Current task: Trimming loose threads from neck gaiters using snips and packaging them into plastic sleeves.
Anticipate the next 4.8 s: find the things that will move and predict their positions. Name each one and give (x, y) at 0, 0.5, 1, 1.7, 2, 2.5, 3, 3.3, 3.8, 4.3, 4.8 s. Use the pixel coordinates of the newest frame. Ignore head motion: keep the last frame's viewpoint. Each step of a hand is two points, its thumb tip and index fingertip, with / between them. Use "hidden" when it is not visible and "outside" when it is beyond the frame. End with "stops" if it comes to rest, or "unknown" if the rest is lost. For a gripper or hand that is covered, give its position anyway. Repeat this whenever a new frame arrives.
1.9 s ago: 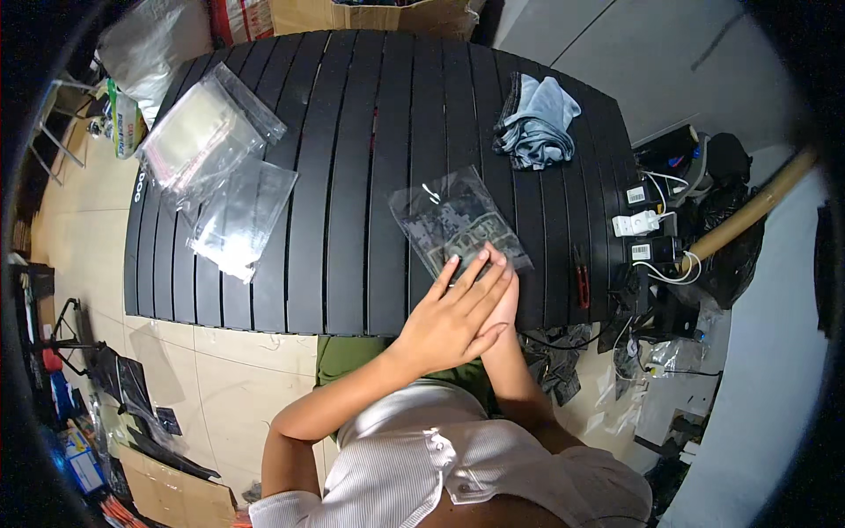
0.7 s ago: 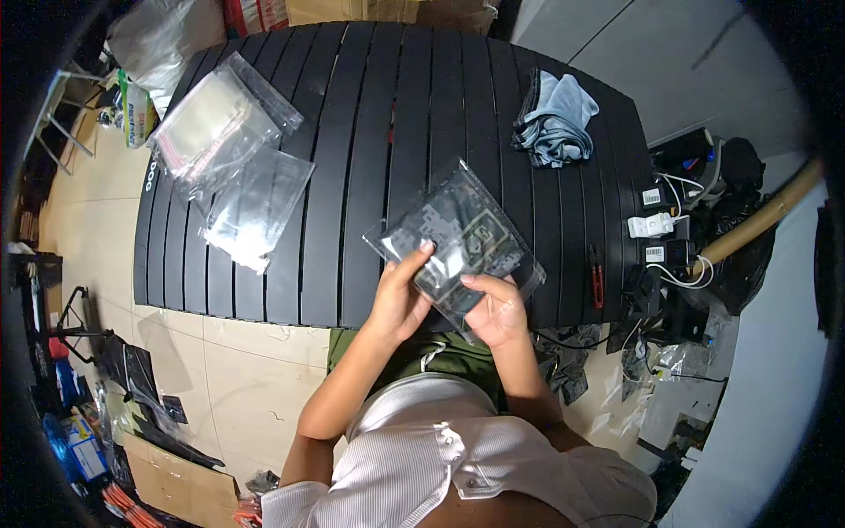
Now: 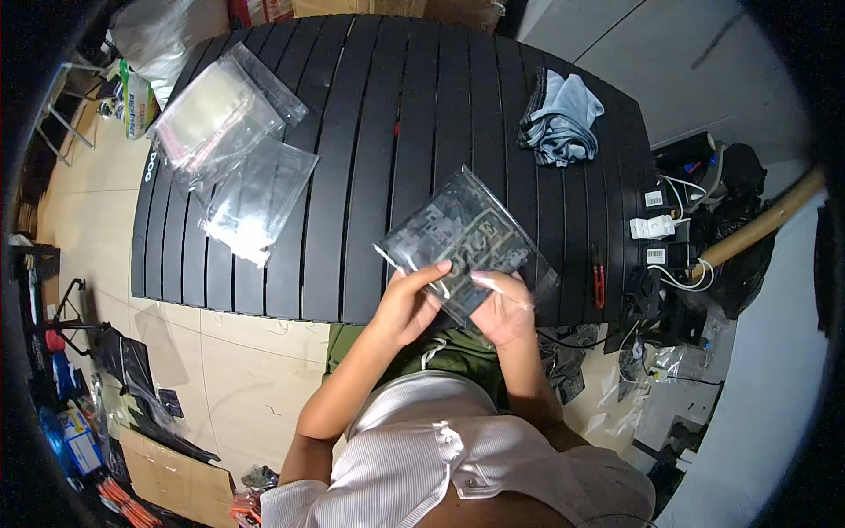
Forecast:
camouflage neck gaiter in clear plastic sleeve: (465, 246) (447, 250) (455, 259) (453, 257) (450, 263) (446, 273) (444, 274) (444, 269) (436, 254) stops
left hand: (443, 264)/(452, 246) (408, 270)/(439, 245) (360, 259)/(372, 251) (437, 219)/(434, 195) (436, 233)/(436, 220) (435, 242)/(430, 228) (429, 239)/(420, 224) (425, 233)/(418, 223) (433, 246)/(430, 210) (430, 232)/(426, 202) (427, 222)/(416, 216)
right hand: (482, 281)/(470, 240) (528, 280)/(538, 248) (495, 273)/(492, 247) (487, 223)/(480, 213) (475, 240)/(474, 228) (466, 251)/(460, 236) (467, 252)/(473, 243) (469, 243)/(471, 231) (446, 269)/(457, 224) (451, 247)/(454, 209) (442, 221)/(447, 216)

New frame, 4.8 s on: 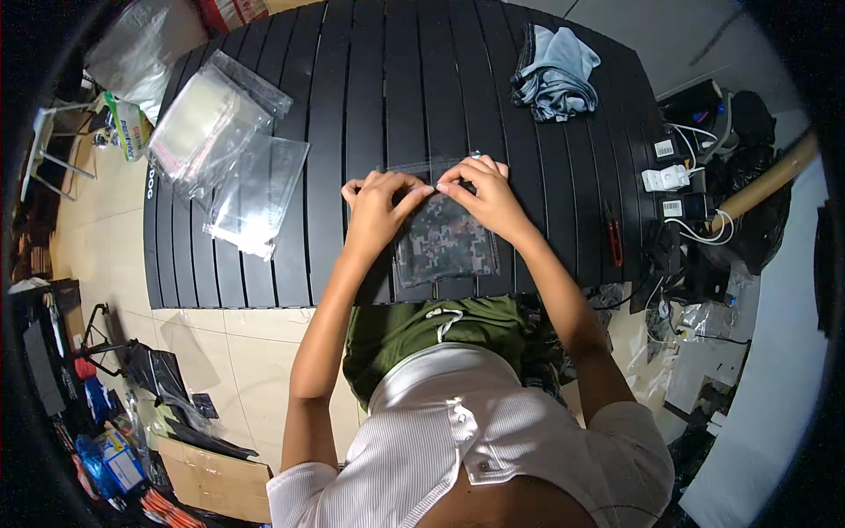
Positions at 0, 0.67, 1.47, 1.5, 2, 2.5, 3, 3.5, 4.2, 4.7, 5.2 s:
thin clear adhesive backing strip: hidden hidden hidden hidden hidden hidden hidden hidden hidden (391, 192) (463, 162)
left hand: (427, 194)/(415, 188) (433, 232)/(416, 198) (414, 211)/(411, 192) (415, 206)/(411, 191) (386, 194)/(377, 186) (381, 194)/(380, 191) (381, 196)/(378, 185) (382, 198)/(381, 191) (384, 202)/(383, 197) stops
right hand: (442, 190)/(447, 185) (448, 237)/(445, 200) (458, 204)/(455, 182) (457, 200)/(455, 179) (452, 195)/(454, 188) (396, 193)/(394, 179) (399, 194)/(396, 184) (399, 194)/(392, 180) (458, 145)/(456, 141) (396, 193)/(395, 186) (511, 137)/(510, 135)

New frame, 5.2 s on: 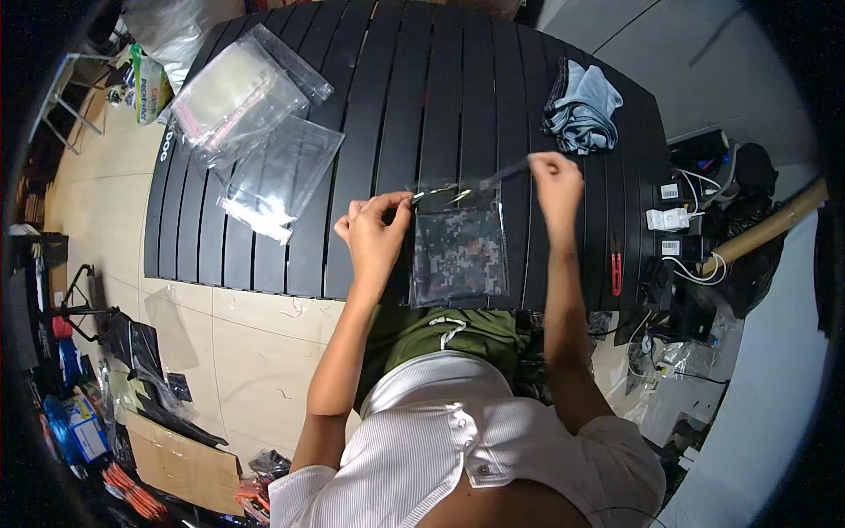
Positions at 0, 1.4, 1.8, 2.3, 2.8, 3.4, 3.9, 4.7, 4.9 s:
thin clear adhesive backing strip: (491, 178) (297, 307) (298, 305) (323, 307) (294, 316) (300, 314) (303, 313) (302, 303) hidden
left hand: (410, 203)/(406, 199) (288, 306)/(288, 299) (287, 302)/(293, 297) (310, 292)/(309, 283) (265, 324)/(278, 303) (257, 331)/(275, 308) (257, 323)/(273, 295) (303, 299)/(296, 302) (279, 298)/(285, 309)
right hand: (537, 161)/(536, 159) (523, 197)/(515, 189) (520, 184)/(517, 178) (343, 344)/(324, 338) (340, 320)/(315, 302) (337, 322)/(312, 313) (339, 315)/(323, 303) (340, 322)/(330, 315) (354, 354)/(341, 350)

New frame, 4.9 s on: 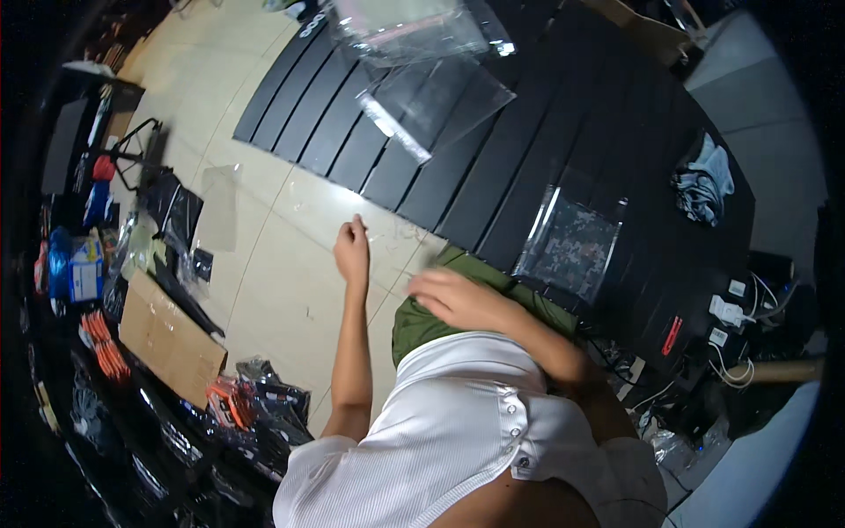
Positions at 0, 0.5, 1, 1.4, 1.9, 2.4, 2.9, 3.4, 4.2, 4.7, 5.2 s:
left hand: (356, 220)/(355, 233) (530, 158)/(514, 172) (538, 166)/(537, 173) (544, 162)/(542, 169) (536, 164)/(535, 169) (531, 175)/(531, 174) (530, 186)/(535, 181) (519, 196)/(527, 193) (516, 193)/(529, 194) (547, 195)/(547, 166) (571, 202)/(572, 172)
right hand: (424, 304)/(410, 295) (623, 209)/(620, 206) (616, 206)/(612, 206) (618, 208)/(614, 207) (619, 211)/(616, 210) (620, 218)/(617, 211) (616, 236)/(613, 228) (613, 246)/(612, 237) (611, 257)/(607, 242) (596, 231)/(614, 204) (580, 229)/(616, 194)

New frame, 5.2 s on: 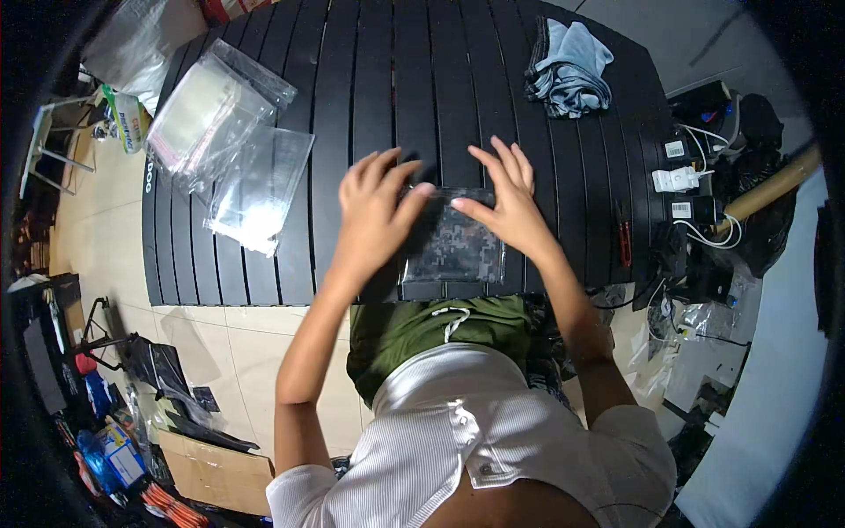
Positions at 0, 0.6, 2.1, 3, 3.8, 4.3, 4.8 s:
camouflage neck gaiter in clear plastic sleeve: (452, 238) (462, 236) (451, 186) (455, 181) (461, 203) (665, 329) hidden
left hand: (425, 194)/(413, 164) (413, 206)/(406, 183) (438, 184)/(439, 147) (406, 173)/(392, 154) (407, 174)/(398, 150) (594, 278)/(595, 274) (604, 294)/(608, 290)
right hand: (459, 209)/(477, 151) (499, 220)/(497, 194) (456, 195)/(468, 153) (534, 169)/(531, 150) (503, 183)/(499, 173) (697, 359)/(700, 340) (607, 362)/(614, 351)

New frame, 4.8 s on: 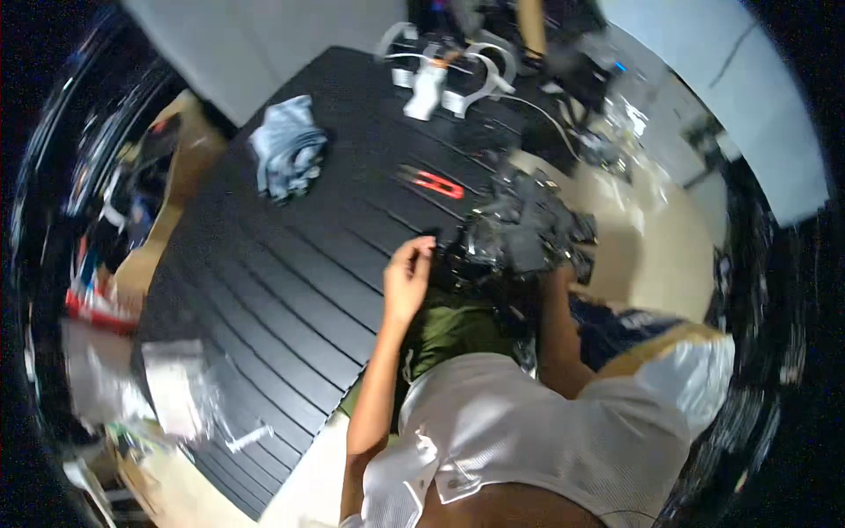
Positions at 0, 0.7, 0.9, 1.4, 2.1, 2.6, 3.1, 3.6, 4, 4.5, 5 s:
light blue inside-out neck gaiter: (288, 143) (288, 143) (277, 156) (279, 63) (325, 323) (336, 334) (348, 311) (342, 326) (350, 311) (345, 311) (353, 301)
left hand: (426, 248)/(429, 241) (338, 290)/(338, 280) (334, 292)/(335, 282) (293, 288)/(271, 276) (263, 392)/(236, 392) (243, 349)/(235, 342) (225, 376)/(228, 379) (239, 403)/(246, 407) (244, 388)/(240, 388) (278, 350)/(272, 350) (256, 433)/(253, 433)
right hand: (551, 239)/(545, 227) (242, 212)/(228, 198) (226, 173)/(231, 165) outside (244, 188)/(246, 190) (389, 315)/(385, 286) (324, 212)/(318, 198) (322, 212)/(328, 191) (305, 201)/(304, 182) (321, 205)/(319, 192) (325, 204)/(321, 189)

